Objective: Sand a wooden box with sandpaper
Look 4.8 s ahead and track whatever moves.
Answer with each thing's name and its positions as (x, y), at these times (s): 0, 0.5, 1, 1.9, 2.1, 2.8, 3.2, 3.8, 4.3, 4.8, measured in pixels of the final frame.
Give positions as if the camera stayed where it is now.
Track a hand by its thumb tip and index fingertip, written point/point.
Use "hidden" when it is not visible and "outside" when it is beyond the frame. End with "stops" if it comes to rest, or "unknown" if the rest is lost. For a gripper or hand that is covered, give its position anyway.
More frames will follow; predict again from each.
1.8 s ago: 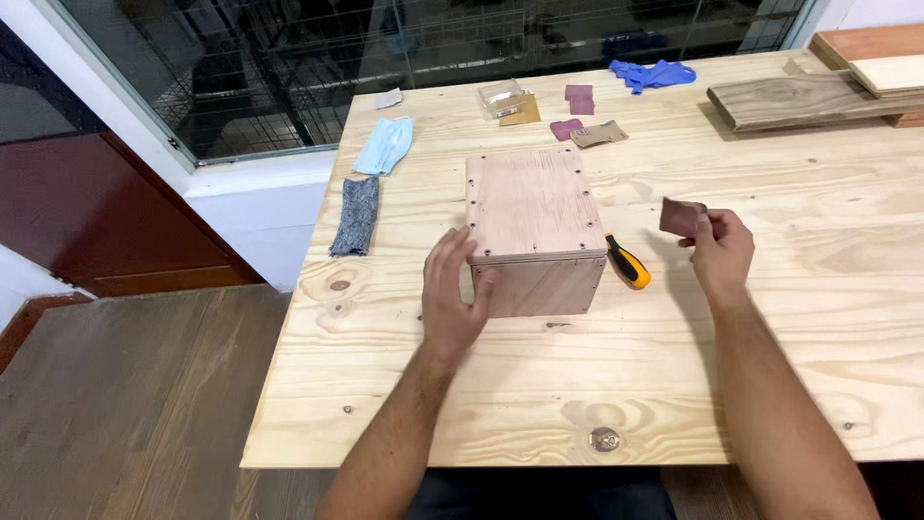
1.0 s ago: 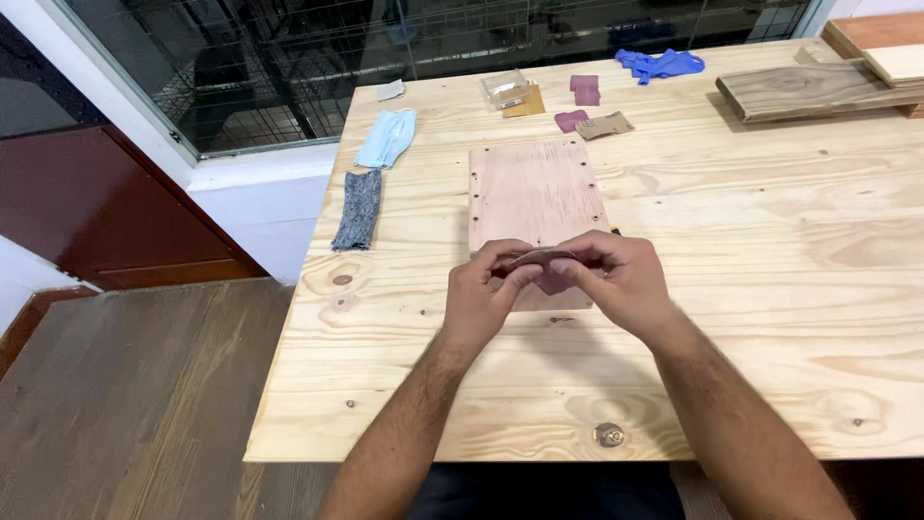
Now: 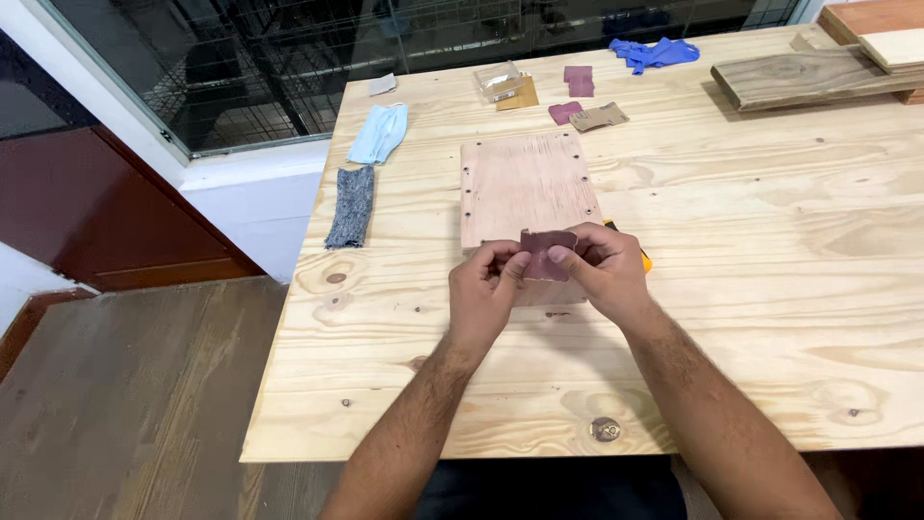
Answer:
wooden box: (528, 217) (533, 221) (509, 249) (520, 260) (519, 259) (517, 263) (515, 261) (513, 254) stops
folded maroon sandpaper: (547, 254) (640, 199) (538, 289) (550, 232) (533, 247) (531, 241) (550, 237) (557, 230) (534, 253) (586, 205)
left hand: (522, 254)/(521, 250) (494, 243)/(472, 215) (422, 223)/(423, 213) (458, 268)/(463, 238) (454, 268)/(461, 239) (517, 262)/(506, 233) (532, 345)/(488, 256) (520, 313)/(483, 246) stops
right hand: (549, 249)/(552, 247) (647, 192)/(648, 187) (534, 289)/(535, 285) (567, 239)/(561, 232) (548, 262)/(540, 248) (545, 240)/(527, 228) (551, 252)/(535, 244) (557, 242)/(542, 237) (531, 271)/(516, 264) (591, 217)/(582, 202)

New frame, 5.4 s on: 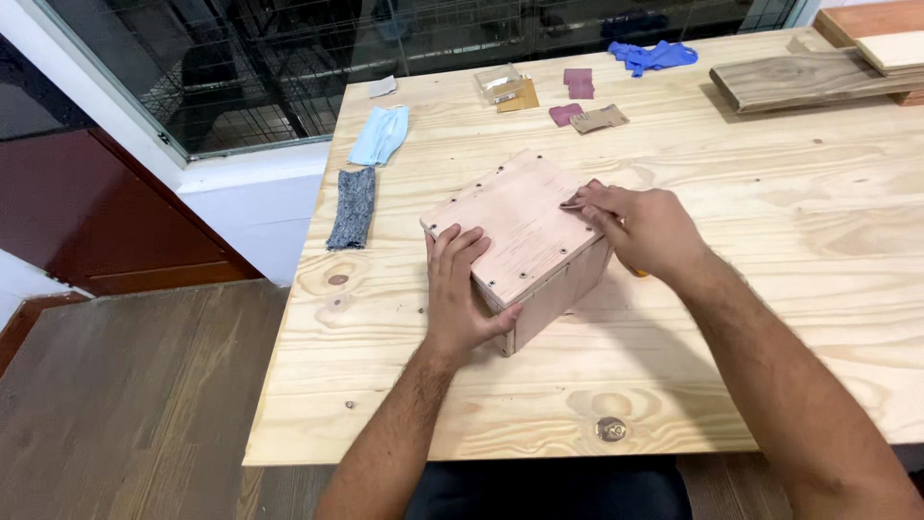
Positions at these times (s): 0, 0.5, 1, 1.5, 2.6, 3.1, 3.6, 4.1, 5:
folded maroon sandpaper: (583, 199) (515, 267) (562, 191) (496, 245) (516, 183) (507, 173) (523, 156) (499, 174) (474, 193)
left hand: (525, 309)/(488, 244) (527, 311)/(489, 247) (495, 313)/(480, 252) (486, 303)/(465, 231) (477, 272)/(467, 251) stops
right hand: (588, 214)/(581, 199) (525, 287)/(506, 278) (558, 205)/(553, 195) (499, 258)/(482, 253) (511, 200)/(501, 193) (505, 185)/(492, 175) (518, 166)/(507, 154) (498, 186)/(487, 177) (475, 204)/(460, 195)

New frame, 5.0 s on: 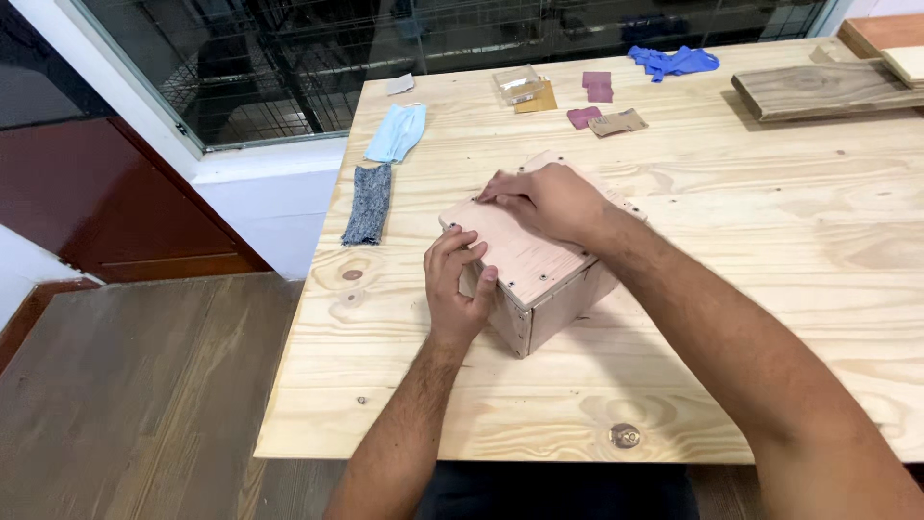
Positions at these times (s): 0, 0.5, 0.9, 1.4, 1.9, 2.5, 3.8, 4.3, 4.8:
folded maroon sandpaper: (494, 189) (497, 185) (470, 207) (452, 224) (470, 222) (490, 229) (538, 273) (547, 272) (566, 257)
left hand: (494, 267)/(485, 248) (496, 268)/(487, 249) (496, 265)/(462, 239) (508, 277)/(425, 213) (487, 292)/(442, 204) (447, 245)/(440, 209) (477, 252)/(442, 209) stops
right hand: (495, 200)/(479, 191) (502, 195)/(494, 185) (465, 218)/(457, 213) (451, 231)/(436, 233) (469, 226)/(466, 233) (490, 249)/(473, 244) (548, 295)/(524, 283) (562, 294)/(537, 279) (585, 281)/(557, 265)

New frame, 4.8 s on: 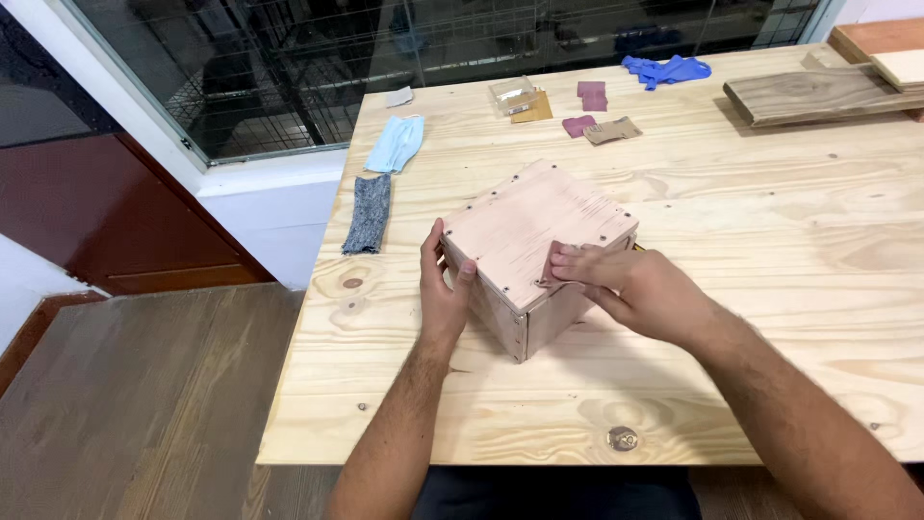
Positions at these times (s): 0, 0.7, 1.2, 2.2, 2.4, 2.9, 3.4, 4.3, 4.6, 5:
folded maroon sandpaper: (559, 264) (602, 226) (609, 219) (591, 207) (552, 236) (575, 192) (565, 196) (455, 248) (450, 247) (455, 211)
left hand: (473, 258)/(438, 217) (472, 259)/(437, 218) (472, 258)/(437, 217) (471, 259)/(436, 217) (471, 258)/(436, 218) (470, 259)/(437, 219) (471, 257)/(438, 216) (451, 258)/(432, 222) stops
right hand: (577, 287)/(550, 272) (609, 249)/(593, 228) (618, 241)/(602, 224) (596, 223)/(588, 210) (558, 248)/(542, 237) (577, 205)/(566, 191) (555, 211)/(557, 207) (466, 261)/(453, 255) (460, 262)/(442, 256) (458, 222)/(439, 218)

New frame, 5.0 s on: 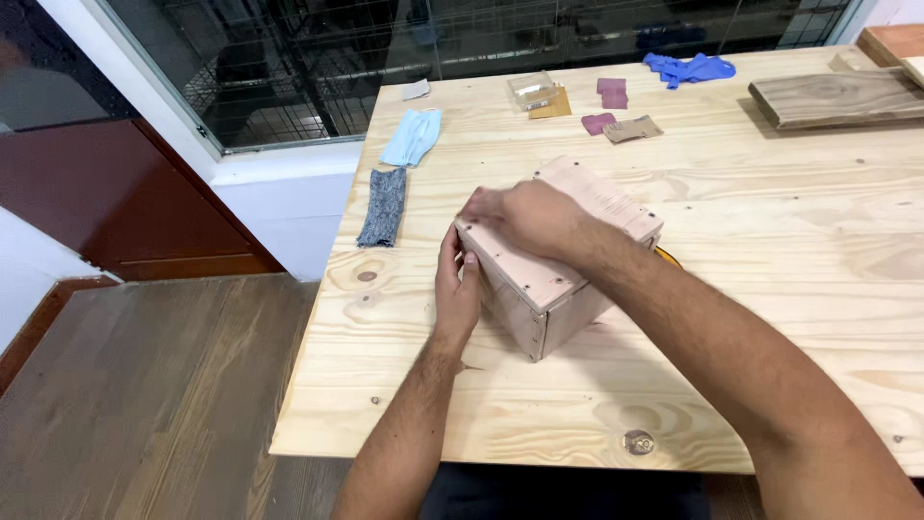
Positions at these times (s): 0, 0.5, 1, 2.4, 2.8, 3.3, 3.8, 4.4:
folded maroon sandpaper: (476, 207) (513, 215) (538, 277) (550, 260) (528, 257) (548, 187) (492, 202) (553, 167)
left hand: (469, 255)/(457, 220) (468, 253)/(445, 212) (470, 253)/(458, 212) (497, 257)/(453, 211) (494, 258)/(453, 212) (463, 255)/(454, 209) (477, 262)/(441, 218) (489, 254)/(457, 211)
right hand: (480, 217)/(460, 213) (520, 231)/(507, 224) (555, 296)/(538, 291) (557, 278)/(537, 266) (535, 268)/(519, 265) (555, 199)/(548, 193) (494, 214)/(486, 209) (563, 181)/(551, 168)

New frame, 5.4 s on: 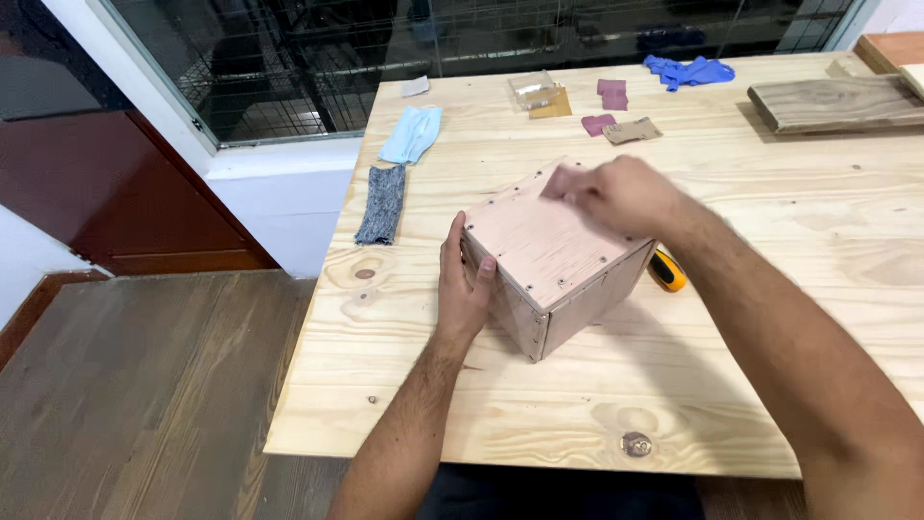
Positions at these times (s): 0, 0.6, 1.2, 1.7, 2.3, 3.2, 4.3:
wooden box: (557, 254) (557, 255) (559, 254) (561, 254) (562, 253) (575, 252) (589, 266)
folded maroon sandpaper: (562, 183) (616, 212) (609, 240) (599, 262) (673, 235) (632, 163) (552, 211)
left hand: (490, 253)/(459, 209) (490, 252)/(459, 209) (490, 254)/(459, 210) (492, 253)/(459, 209) (524, 284)/(460, 211) (488, 252)/(483, 255) (544, 287)/(484, 221)
right hand: (570, 202)/(552, 197) (632, 234)/(618, 216) (611, 257)/(605, 243) (597, 291)/(588, 273) (686, 239)/(676, 232) (638, 177)/(629, 167) (562, 230)/(536, 217)

